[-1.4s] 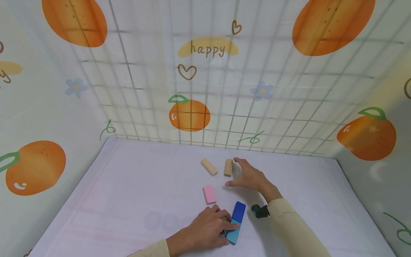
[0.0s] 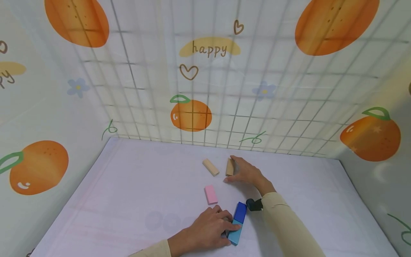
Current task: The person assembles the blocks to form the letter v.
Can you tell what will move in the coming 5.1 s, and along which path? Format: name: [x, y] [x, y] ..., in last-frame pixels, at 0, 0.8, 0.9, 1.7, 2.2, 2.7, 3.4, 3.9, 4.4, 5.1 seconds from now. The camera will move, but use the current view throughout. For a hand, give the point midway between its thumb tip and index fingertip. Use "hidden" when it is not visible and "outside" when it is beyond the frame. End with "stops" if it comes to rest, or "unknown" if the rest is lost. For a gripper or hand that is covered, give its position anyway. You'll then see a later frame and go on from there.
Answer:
plain wooden block: [230, 168] [230, 168] [230, 168] [233, 169] [235, 169] [238, 171] [240, 175] [243, 178] [246, 181] [250, 186]
right hand: [240, 166] [241, 165] [241, 165] [244, 166] [247, 167] [249, 169] [252, 172] [254, 176] [256, 178] [259, 184]

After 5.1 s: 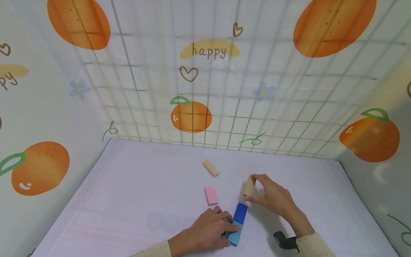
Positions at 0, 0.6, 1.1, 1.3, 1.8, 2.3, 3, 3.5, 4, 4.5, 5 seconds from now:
plain wooden block: [250, 186] [249, 192] stops
right hand: [259, 185] [258, 190] [258, 192] [257, 192] [258, 192] [257, 193] [258, 192] [257, 192] [257, 192] [258, 190] [258, 194]

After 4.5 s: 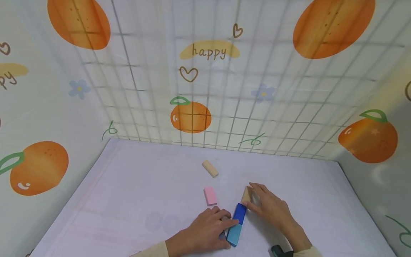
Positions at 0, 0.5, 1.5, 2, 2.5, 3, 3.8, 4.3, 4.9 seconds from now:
left hand: [247, 230] [241, 224] [229, 211] [226, 205] [225, 202] [224, 200] [223, 196] [223, 191] [224, 187]
right hand: [257, 190] [257, 194] [249, 202] [246, 208] [244, 212] [244, 215] unknown

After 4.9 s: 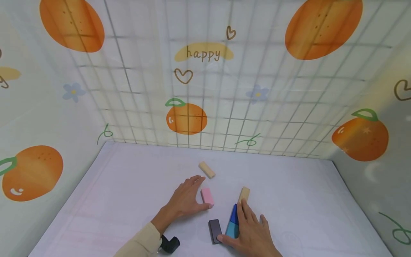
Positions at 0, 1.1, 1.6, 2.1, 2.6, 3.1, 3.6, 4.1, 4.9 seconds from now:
pink block: [207, 196] [207, 196] [207, 196] [208, 196] [207, 196] [207, 198] [208, 202] [210, 208] [210, 209]
left hand: [221, 188] [223, 188] [223, 192] [223, 193] [223, 193] [223, 195] [224, 199] [226, 205] [227, 205]

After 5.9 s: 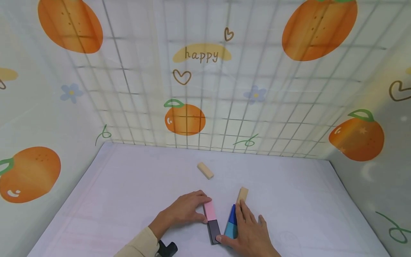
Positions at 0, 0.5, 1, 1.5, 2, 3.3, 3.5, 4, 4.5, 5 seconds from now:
left hand: [223, 207] [223, 207] [223, 207] [223, 207] [223, 207] [224, 193] [223, 190] [222, 185] [220, 180] [220, 177]

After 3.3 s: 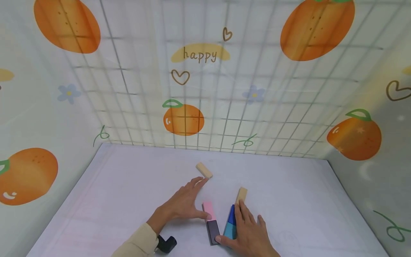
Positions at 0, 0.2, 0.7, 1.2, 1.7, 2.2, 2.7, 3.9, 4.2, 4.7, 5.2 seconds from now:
left hand: [223, 193] [222, 190] [221, 185] [219, 181] [219, 178] [219, 175] [219, 173] [217, 172] stops

